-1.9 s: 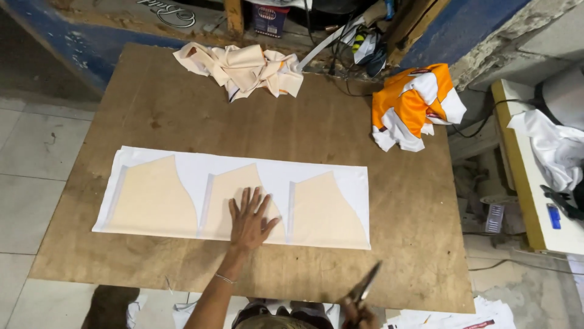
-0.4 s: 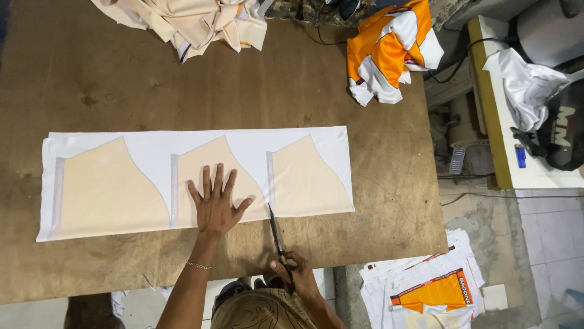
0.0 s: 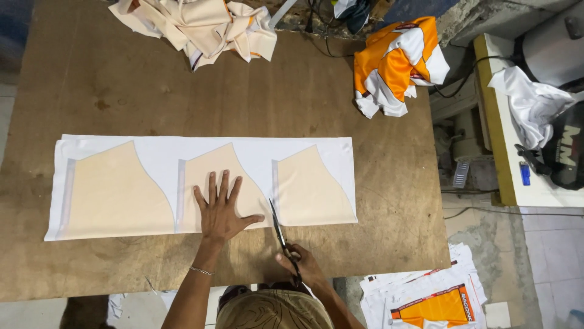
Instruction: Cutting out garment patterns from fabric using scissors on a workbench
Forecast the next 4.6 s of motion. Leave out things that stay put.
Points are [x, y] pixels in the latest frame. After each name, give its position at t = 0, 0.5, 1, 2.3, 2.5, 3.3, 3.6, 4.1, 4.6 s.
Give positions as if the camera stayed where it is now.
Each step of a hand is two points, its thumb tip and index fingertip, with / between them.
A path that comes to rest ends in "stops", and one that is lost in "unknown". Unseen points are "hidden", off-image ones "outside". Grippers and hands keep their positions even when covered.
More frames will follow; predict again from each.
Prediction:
black-handled scissors: [283, 241] [284, 231] [280, 216] [254, 189] [252, 190] [246, 182] [245, 185] [242, 179] [257, 162]
left hand: [262, 219]/[239, 175] [263, 219]/[238, 175] [264, 219]/[231, 173] [262, 216]/[228, 174] [260, 214]/[226, 173] [261, 216]/[228, 174] [256, 213]/[228, 175] [253, 209]/[228, 175] [258, 211]/[226, 174]
right hand: [276, 255]/[279, 252] [278, 245]/[283, 233] [271, 232]/[278, 231] [242, 206]/[253, 206] [238, 203]/[253, 200] [232, 195]/[253, 197] [231, 197]/[250, 200] [225, 192]/[249, 192] [257, 168]/[258, 169]

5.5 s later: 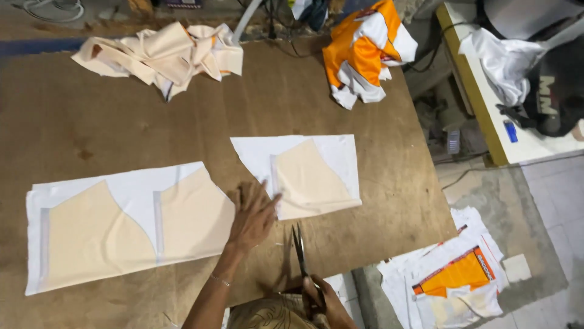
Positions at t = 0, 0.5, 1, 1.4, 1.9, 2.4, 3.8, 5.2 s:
black-handled scissors: [303, 265] [367, 246] [362, 190] [353, 185] [360, 191] [356, 191] [289, 260] [275, 246]
white fabric piece with one peach panel: [308, 175] [301, 190] [290, 177] stops
left hand: [275, 213]/[281, 194] [327, 220]/[326, 200] [271, 158]/[262, 143] [262, 148]/[263, 148] [264, 150]/[259, 142] [266, 152]/[260, 141] [252, 223]/[248, 211] [260, 226]/[250, 212]
right hand: [303, 277]/[308, 292] [355, 253]/[361, 255] [351, 204]/[358, 204] [348, 204]/[352, 195] [348, 200]/[355, 203] [345, 208]/[354, 204] [288, 275]/[286, 281] [278, 257]/[275, 268]

